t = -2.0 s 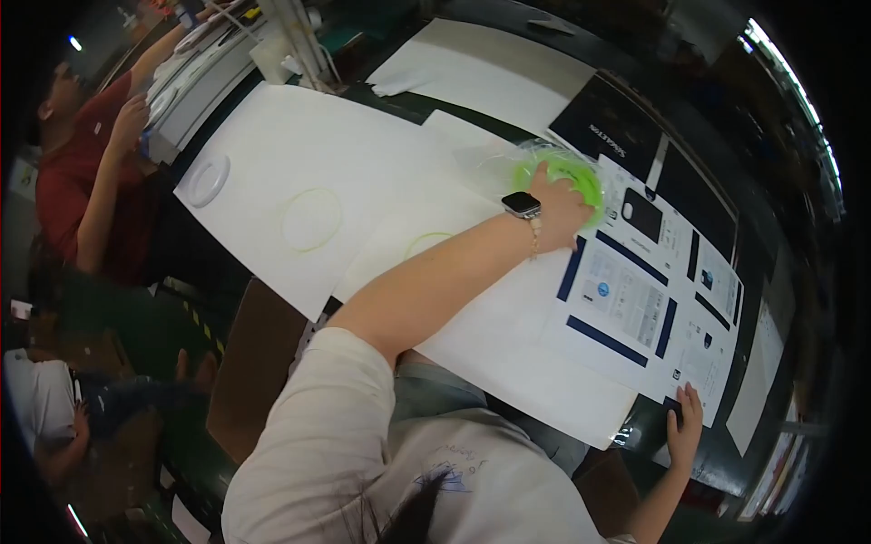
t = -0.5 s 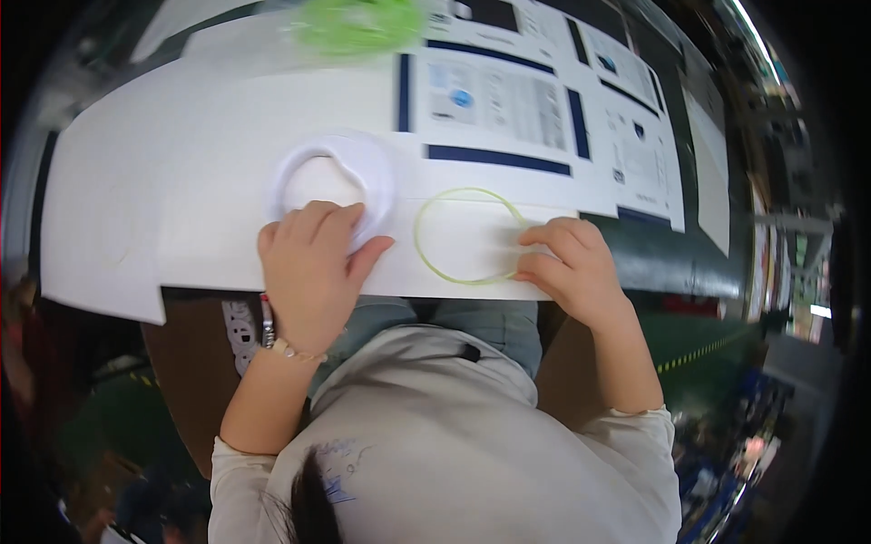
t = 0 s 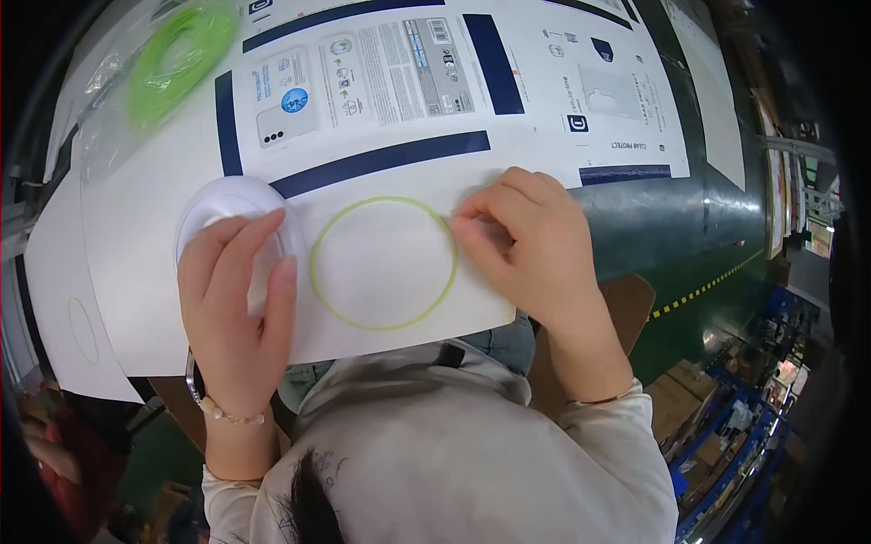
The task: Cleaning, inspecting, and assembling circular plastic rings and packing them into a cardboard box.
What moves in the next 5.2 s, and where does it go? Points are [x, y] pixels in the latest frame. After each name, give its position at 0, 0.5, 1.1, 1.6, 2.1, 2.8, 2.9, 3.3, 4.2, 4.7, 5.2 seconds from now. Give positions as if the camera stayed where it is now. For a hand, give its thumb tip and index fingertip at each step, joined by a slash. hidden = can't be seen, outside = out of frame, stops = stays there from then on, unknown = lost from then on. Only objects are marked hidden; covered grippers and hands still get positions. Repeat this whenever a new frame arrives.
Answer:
thin green ring: [384, 262] [388, 263] [427, 256] [408, 241] [386, 225] [474, 203] [469, 205] [395, 243] [312, 307] [275, 250] [277, 249]
left hand: [268, 261]/[270, 219] [152, 353]/[493, 153] [162, 310]/[385, 44] unknown
right hand: [471, 226]/[480, 218] [528, 273]/[545, 265] [714, 176]/[685, 137] [593, 306]/[600, 300] [539, 321]/[574, 329] [563, 330]/[594, 371] [562, 332]/[595, 373] [676, 237]/[642, 228] [337, 271]/[336, 261] [268, 197]/[280, 187] [281, 193]/[293, 182]

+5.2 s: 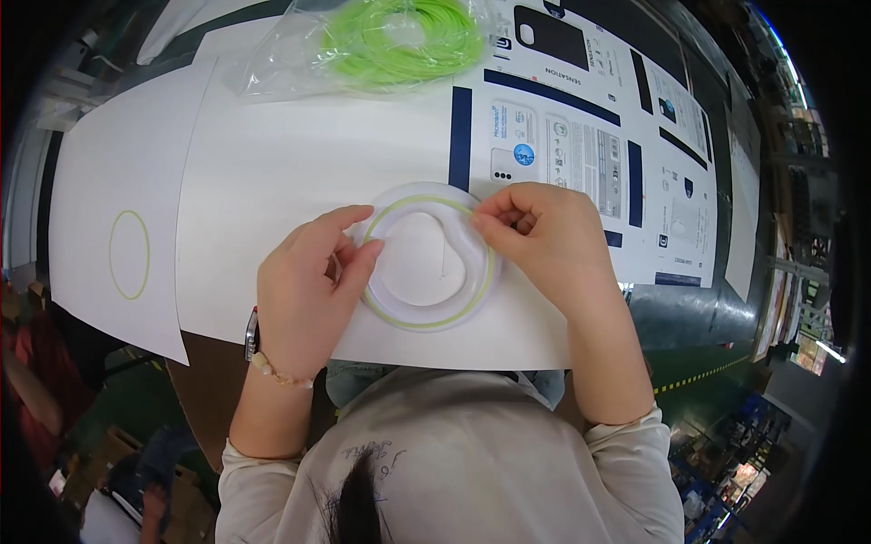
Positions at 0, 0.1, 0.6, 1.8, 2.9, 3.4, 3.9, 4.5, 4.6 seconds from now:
white plastic ring housing: [426, 256] [426, 256] [426, 256] [463, 296] [459, 288] stops
thin green ring: [426, 261] [427, 261] [431, 261] [464, 302] [458, 290] [478, 280] [547, 256] [462, 310] [463, 291]
left hand: [368, 250]/[363, 218] [370, 245]/[370, 214] [384, 233]/[398, 195] [427, 288]/[449, 248] [388, 276]/[382, 254] [395, 244]/[440, 220] [482, 261]/[487, 251] [437, 295]/[448, 265] [434, 267]/[447, 239]
right hand: [484, 223]/[491, 217] [485, 223]/[491, 217] [478, 226]/[488, 213] [509, 290]/[495, 254] [473, 366]/[471, 358] [537, 328]/[553, 323] [628, 287]/[616, 279] [518, 292]/[529, 284] [514, 275]/[524, 268]

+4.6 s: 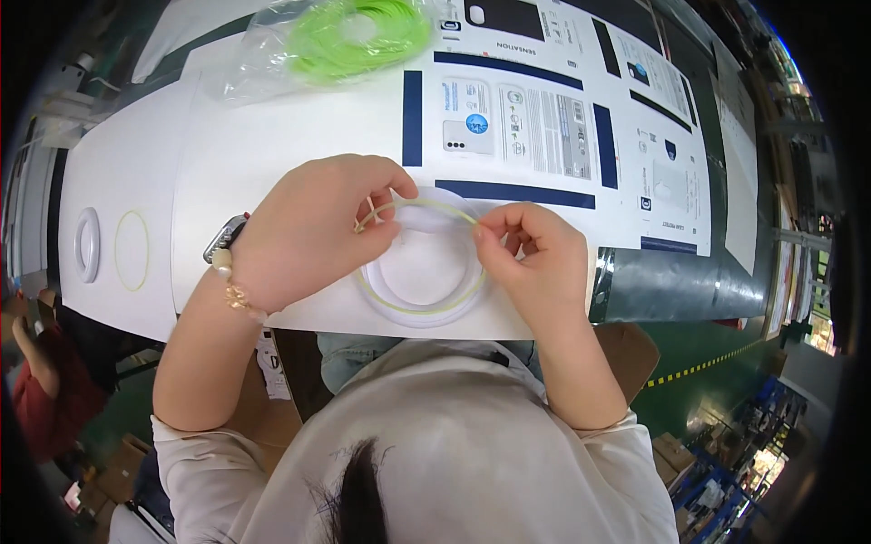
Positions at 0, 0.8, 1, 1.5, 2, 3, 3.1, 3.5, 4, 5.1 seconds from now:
left hand: [387, 233]/[399, 207] [385, 214]/[404, 189] [383, 212]/[404, 188] [386, 215]/[403, 196] [398, 244]/[421, 205] [391, 235]/[419, 202] [390, 233]/[419, 201] [390, 253]/[405, 168] [402, 328]/[340, 218] [397, 318]/[379, 223]
right hand: [476, 240]/[485, 233] [480, 230]/[488, 226] [478, 231]/[488, 226] [475, 234]/[483, 222] [485, 255]/[462, 213] [499, 318]/[485, 277] [494, 331]/[479, 292] [479, 297]/[465, 244] [427, 261]/[406, 215] [452, 333]/[419, 314]

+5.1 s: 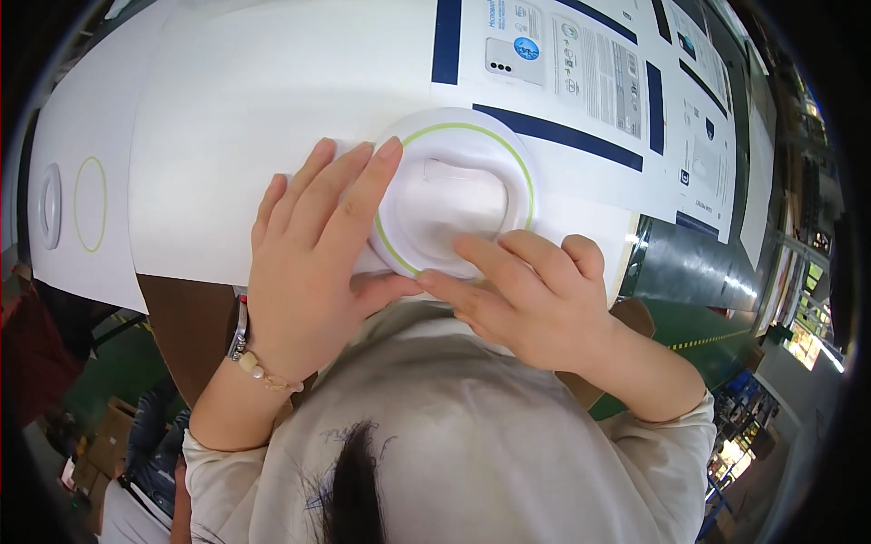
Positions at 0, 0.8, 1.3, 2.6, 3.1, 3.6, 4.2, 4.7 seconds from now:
white plastic ring housing: [452, 197] [447, 193] [445, 189] [464, 188] [460, 184] [533, 230] [738, 223] [706, 219]
thin green ring: [452, 203] [455, 199] [455, 195] [465, 192] [463, 188] [661, 202] [737, 220] hidden
left hand: [406, 277]/[397, 152] [435, 328]/[447, 270] [437, 349]/[443, 242] [460, 259]/[410, 54] [390, 265]/[386, 106] [445, 237]/[479, 105] [640, 228]/[674, 175] [687, 267]/[708, 216]
right hand: [471, 298]/[438, 275] [509, 304]/[493, 266] [497, 317]/[497, 238] [467, 227]/[535, 117] [467, 270]/[486, 179] [559, 308]/[551, 262] [700, 234]/[715, 229] [698, 244]/[707, 228]

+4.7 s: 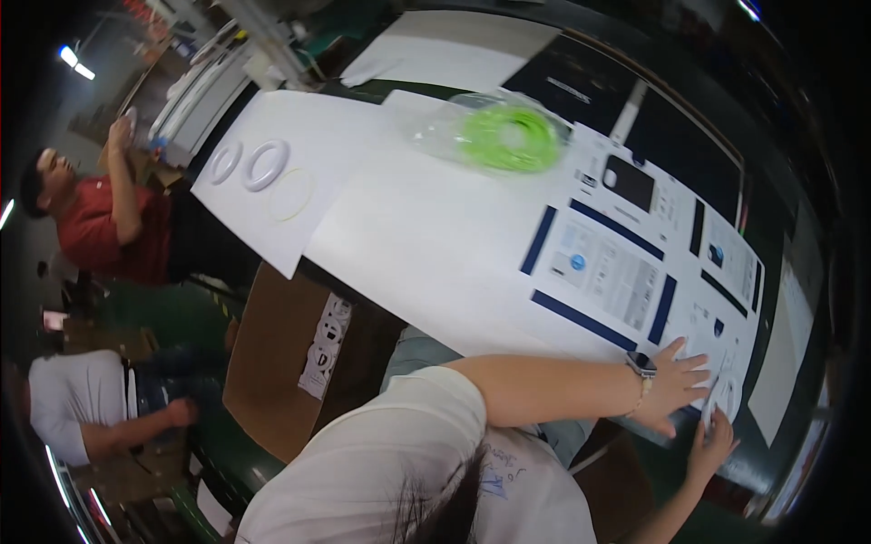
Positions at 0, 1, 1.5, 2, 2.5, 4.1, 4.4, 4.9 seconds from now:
white plastic ring housing: [265, 165] [225, 160] [306, 182] [429, 235] [519, 267] [528, 273] [530, 286] [514, 261]
left hand: [670, 430]/[700, 390] [241, 138]/[246, 131] [342, 162]/[371, 149] [472, 235]/[484, 223] [561, 286]/[572, 272] [492, 248]/[488, 229] [484, 260]/[489, 263] [469, 265]/[469, 261]
right hand: [706, 427]/[718, 412] [722, 390]/[729, 365] [671, 408]/[664, 389] [655, 403]/[666, 368] [695, 425]/[721, 417] [662, 416]/[663, 406] [661, 419]/[653, 412] [657, 408]/[649, 410]

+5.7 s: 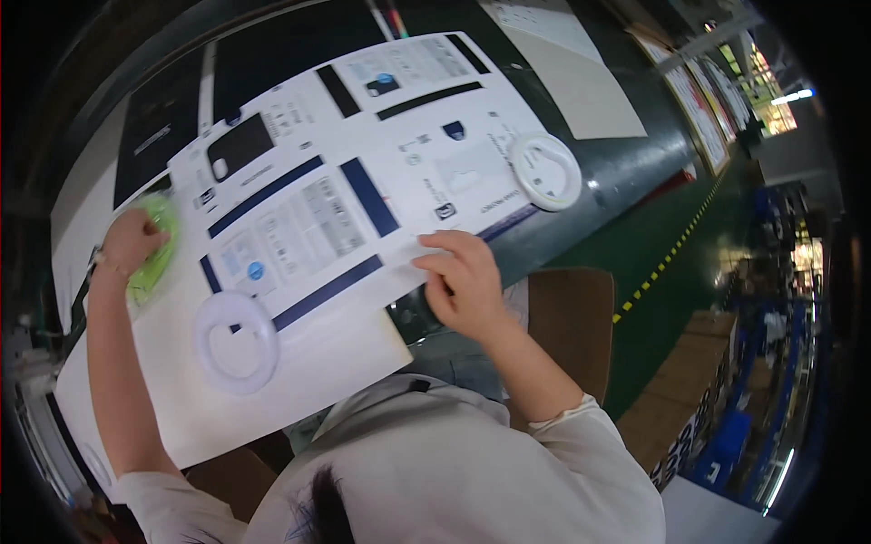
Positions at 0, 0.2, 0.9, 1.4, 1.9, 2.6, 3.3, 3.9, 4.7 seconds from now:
thin green ring: hidden hidden hidden [38, 233] [281, 318] [251, 382] [235, 397] [241, 395] [294, 452]
left hand: [157, 238]/[145, 238] [139, 243]/[132, 241] [96, 255]/[91, 253] [18, 268]/[15, 259] [197, 312]/[217, 309] [184, 385]/[192, 307] [167, 399]/[159, 323] [170, 402]/[164, 324] [192, 373]/[199, 299]
right hand: [437, 275]/[422, 264] [426, 284]/[416, 276] [577, 242]/[605, 213] [580, 245]/[600, 220] [346, 291]/[311, 261] [314, 358]/[280, 327] [333, 404]/[305, 402] [325, 422]/[314, 416] [292, 410]/[292, 401]

